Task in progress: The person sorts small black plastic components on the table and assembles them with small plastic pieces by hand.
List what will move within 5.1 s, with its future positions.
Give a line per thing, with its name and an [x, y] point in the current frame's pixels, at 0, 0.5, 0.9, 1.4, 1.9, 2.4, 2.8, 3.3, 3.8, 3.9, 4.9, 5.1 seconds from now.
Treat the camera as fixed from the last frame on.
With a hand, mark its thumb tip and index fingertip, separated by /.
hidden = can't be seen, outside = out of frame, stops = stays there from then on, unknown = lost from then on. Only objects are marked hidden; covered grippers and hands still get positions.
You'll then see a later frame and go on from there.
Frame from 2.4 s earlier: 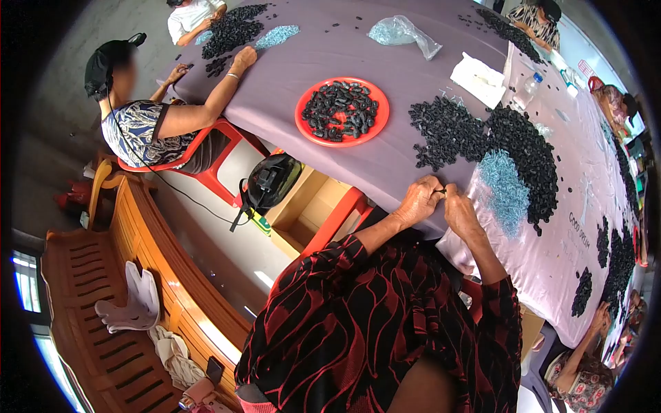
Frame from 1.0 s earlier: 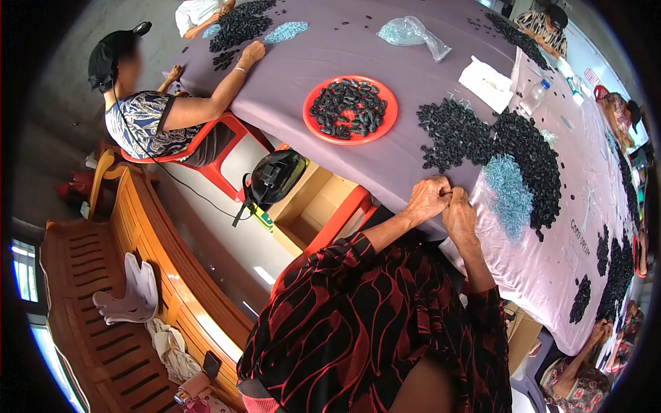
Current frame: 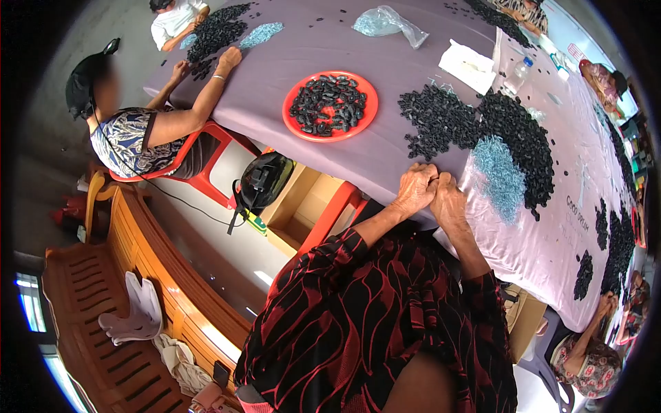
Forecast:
left hand: [432, 181]/[431, 179] [433, 180]/[431, 180] [433, 180]/[429, 180] [437, 181]/[432, 180] [335, 103]/[335, 99] [326, 115]/[324, 112] [327, 114]/[324, 111] [328, 110]/[325, 108] [358, 111]/[357, 100] [372, 113]/[373, 103] [423, 113]/[416, 99] [422, 96]/[415, 85]
right hand: [436, 184]/[442, 184] [436, 186]/[441, 183] [437, 188]/[440, 185] [437, 187]/[445, 174] [438, 193]/[440, 184] [440, 191]/[440, 186] [439, 193]/[442, 188] [439, 194]/[442, 189] [439, 195]/[443, 190] [439, 195]/[443, 190] [449, 183]/[453, 178] [468, 136]/[475, 130]

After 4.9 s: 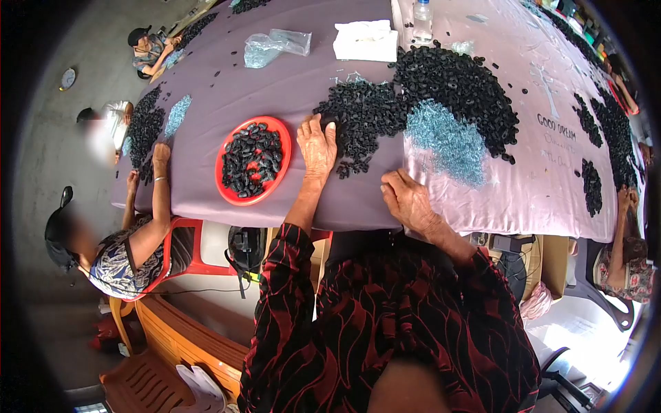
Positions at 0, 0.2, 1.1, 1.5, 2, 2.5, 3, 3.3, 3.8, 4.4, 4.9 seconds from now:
pile of small black plastic parts: [359, 120] [359, 119] [359, 126] [358, 129] [354, 135] [353, 136] [367, 136] [366, 139] [353, 141] [366, 135] [366, 139]
left hand: [332, 125]/[319, 114] [325, 107]/[314, 99] [358, 93]/[351, 80] [363, 98]/[358, 90] [355, 103]/[350, 107] [338, 115]/[320, 100] [345, 108]/[326, 98] [347, 106]/[335, 101] [331, 109]/[335, 115] [339, 95]/[332, 93] [351, 100]/[347, 103]
right hand: [386, 187]/[387, 180] [386, 125]/[390, 114] [366, 94]/[372, 79] [367, 96]/[371, 86] [356, 104]/[353, 96] [359, 114]/[361, 96] [361, 103]/[372, 85] [360, 103]/[367, 100] [348, 123]/[348, 118] [364, 85]/[356, 77] [359, 99]/[359, 96]

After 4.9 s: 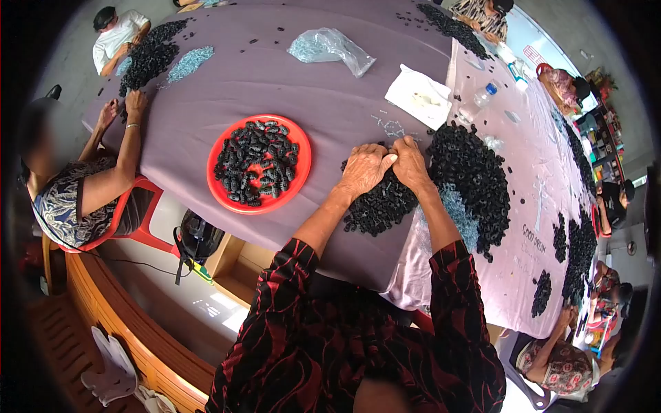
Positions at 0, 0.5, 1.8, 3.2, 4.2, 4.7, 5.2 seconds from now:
left hand: [395, 157]/[383, 154] [398, 172]/[389, 171] [355, 161]/[347, 159] stops
right hand: [394, 154]/[396, 151] [408, 177]/[409, 174] [413, 134]/[414, 125] [386, 142]/[387, 124] [391, 145]/[388, 133] [396, 140]/[391, 133] [397, 139]/[398, 134]

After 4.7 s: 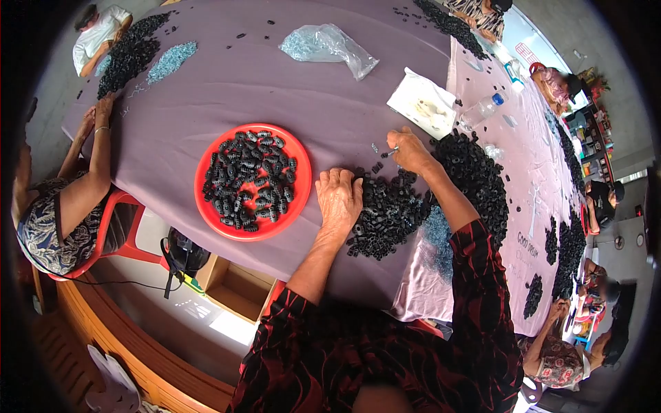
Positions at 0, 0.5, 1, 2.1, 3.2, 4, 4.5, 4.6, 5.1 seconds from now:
bunch of light blue plastic pins: [393, 151] [406, 146] [441, 240] hidden hidden hidden hidden hidden hidden
right hand: [400, 153]/[395, 145] [402, 153]/[402, 146] [443, 244]/[441, 237] [396, 157]/[387, 138] [437, 197]/[437, 195] [427, 167]/[426, 162] [375, 143]/[378, 140] [375, 145]/[376, 140] [435, 203]/[441, 201]

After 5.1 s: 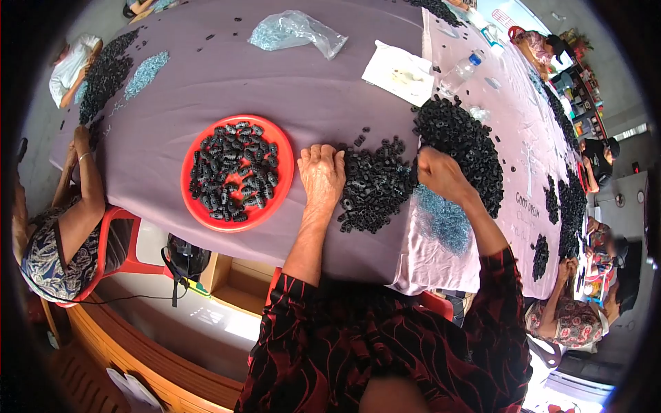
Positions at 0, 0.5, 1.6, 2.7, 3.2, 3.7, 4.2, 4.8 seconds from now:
right hand: [423, 168]/[429, 165] [403, 169]/[399, 165] [421, 150]/[417, 153] [409, 171]/[415, 167] [410, 173]/[415, 168] [409, 169]/[413, 163] [443, 180]/[446, 176] [409, 172]/[410, 172]

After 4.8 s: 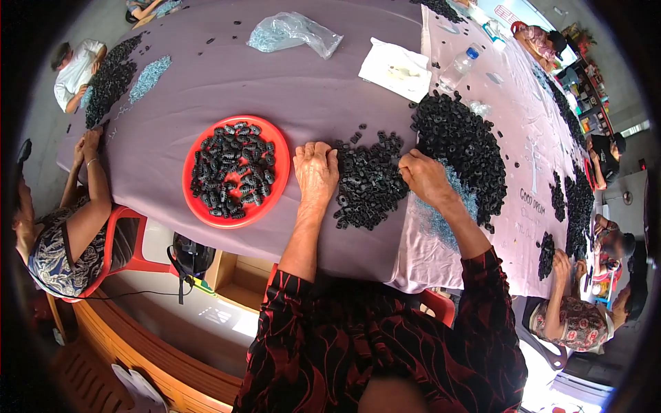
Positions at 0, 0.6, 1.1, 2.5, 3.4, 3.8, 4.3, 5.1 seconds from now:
right hand: [405, 167]/[406, 167] [403, 166]/[400, 164] [407, 163]/[406, 161] [400, 174]/[400, 171] [447, 187]/[444, 183] [399, 194]/[402, 188] [421, 194]/[422, 188] [440, 199]/[443, 197]

